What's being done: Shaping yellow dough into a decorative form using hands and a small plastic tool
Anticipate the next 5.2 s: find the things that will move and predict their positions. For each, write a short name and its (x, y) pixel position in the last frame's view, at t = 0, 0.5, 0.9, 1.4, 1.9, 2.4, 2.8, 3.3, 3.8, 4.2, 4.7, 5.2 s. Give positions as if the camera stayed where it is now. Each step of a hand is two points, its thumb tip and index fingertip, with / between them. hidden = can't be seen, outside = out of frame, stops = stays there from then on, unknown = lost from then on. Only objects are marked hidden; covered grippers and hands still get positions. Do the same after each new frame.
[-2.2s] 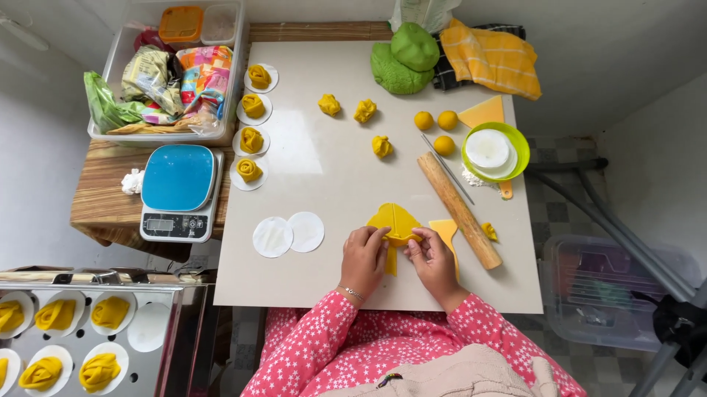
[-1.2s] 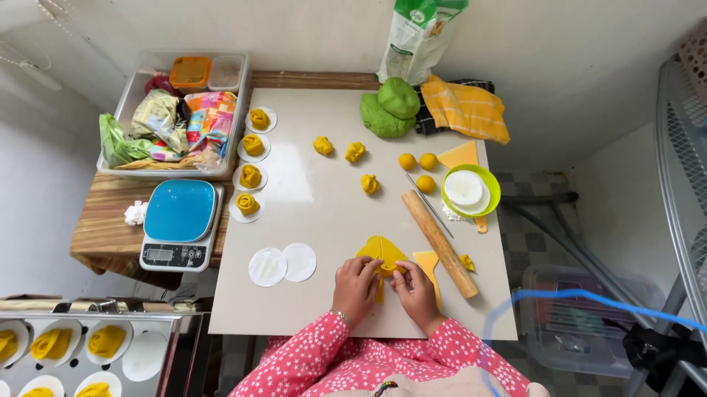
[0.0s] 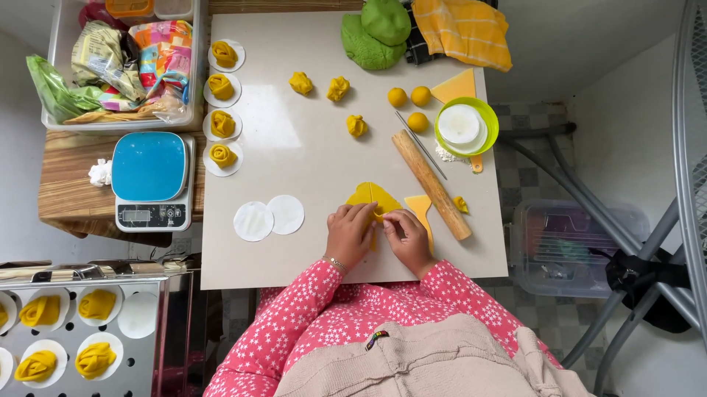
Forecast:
right hand: (385, 221)/(383, 217) (386, 221)/(386, 214) (390, 218)/(389, 212) (394, 214)/(394, 201) (393, 208)/(394, 202) (388, 208)/(391, 201) (382, 221)/(386, 206) (379, 221)/(382, 203) (378, 222)/(381, 203) (375, 223)/(378, 204) (376, 220)/(373, 206) (377, 218)/(376, 210)

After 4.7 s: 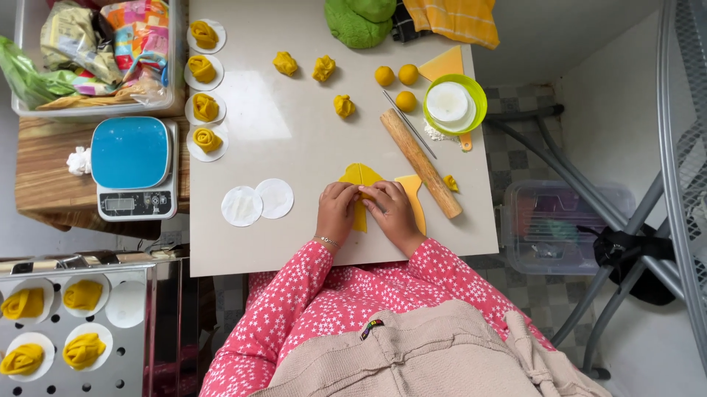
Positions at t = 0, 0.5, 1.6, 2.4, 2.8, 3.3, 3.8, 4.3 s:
left hand: (355, 195)/(361, 188) (355, 196)/(360, 190) (357, 197)/(361, 191) (356, 209)/(356, 189) (366, 226)/(354, 196) (371, 231)/(357, 199) (364, 230)/(352, 197) (366, 235)/(356, 198)

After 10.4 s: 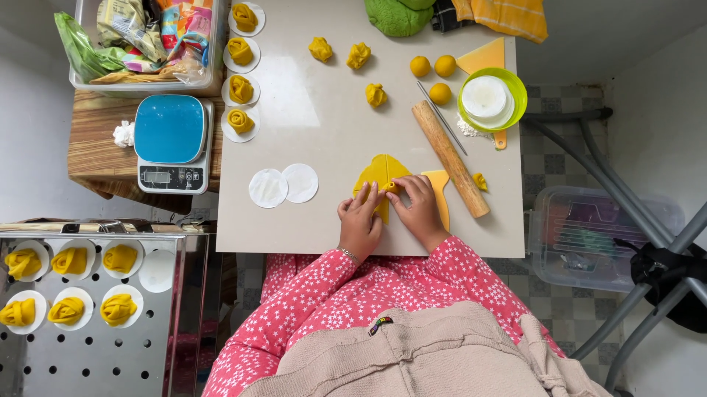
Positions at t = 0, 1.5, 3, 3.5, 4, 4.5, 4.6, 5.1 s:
small yellow-orange plastic scraper: (440, 189) (440, 189) (440, 189) (442, 188) (451, 202) (460, 215) stops
left hand: (376, 214)/(377, 185) (374, 214)/(376, 184) (367, 218)/(370, 189) (374, 221)/(369, 193) (354, 216)/(357, 199) (359, 200)/(361, 194) (364, 192)/(367, 186) (381, 168)/(391, 154)
right hand: (389, 195)/(393, 182) (408, 194)/(400, 182) (428, 208)/(424, 189) (432, 207)/(429, 195) (420, 192)/(420, 180) (413, 186)/(418, 175) stops

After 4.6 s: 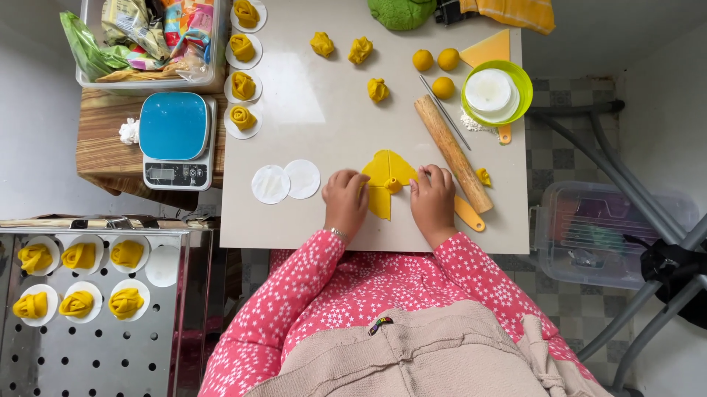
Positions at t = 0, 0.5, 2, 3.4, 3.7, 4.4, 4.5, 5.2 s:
left hand: (365, 187)/(368, 181) (382, 162)/(393, 149) (389, 161)/(393, 154) (388, 160)/(389, 159) (385, 162)/(387, 159) (378, 177)/(384, 171) (379, 182)/(384, 174) (384, 188)/(380, 183)
right hand: (413, 180)/(419, 170) (412, 179)/(418, 173) (410, 178)/(412, 175) (405, 183)/(405, 170) (401, 187)/(404, 174) (399, 188)/(405, 183) (399, 189)/(405, 184) (394, 194)/(401, 192)

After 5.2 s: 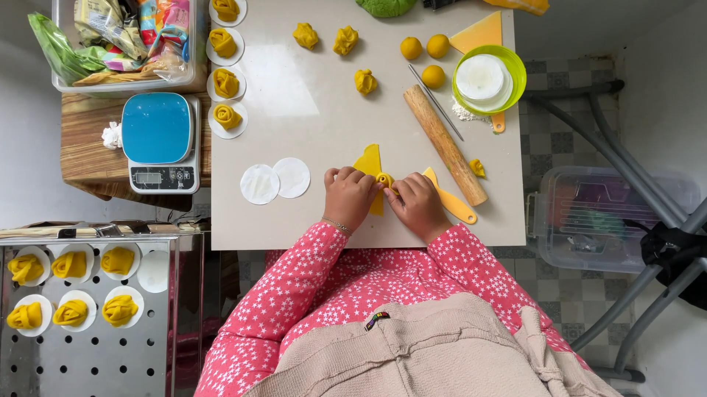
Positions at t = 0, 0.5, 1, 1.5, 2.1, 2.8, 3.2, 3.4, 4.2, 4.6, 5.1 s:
left hand: (376, 185)/(372, 180) (380, 188)/(377, 187) (379, 187)/(377, 183) (382, 185)/(380, 175) (378, 185)/(381, 174) (379, 183)/(381, 172) (380, 183)/(382, 170) (380, 184)/(382, 169) (374, 180)/(379, 169) (358, 178)/(362, 161) (351, 217)/(341, 189)
right hand: (386, 191)/(393, 189) (389, 191)/(392, 188) (397, 190)/(394, 188) (397, 189)/(395, 187) (391, 189)/(396, 184) (389, 188)/(394, 175) (388, 188)/(390, 172) (388, 188)/(390, 173) (406, 178)/(402, 170) (412, 178)/(410, 171) (375, 224)/(376, 206)

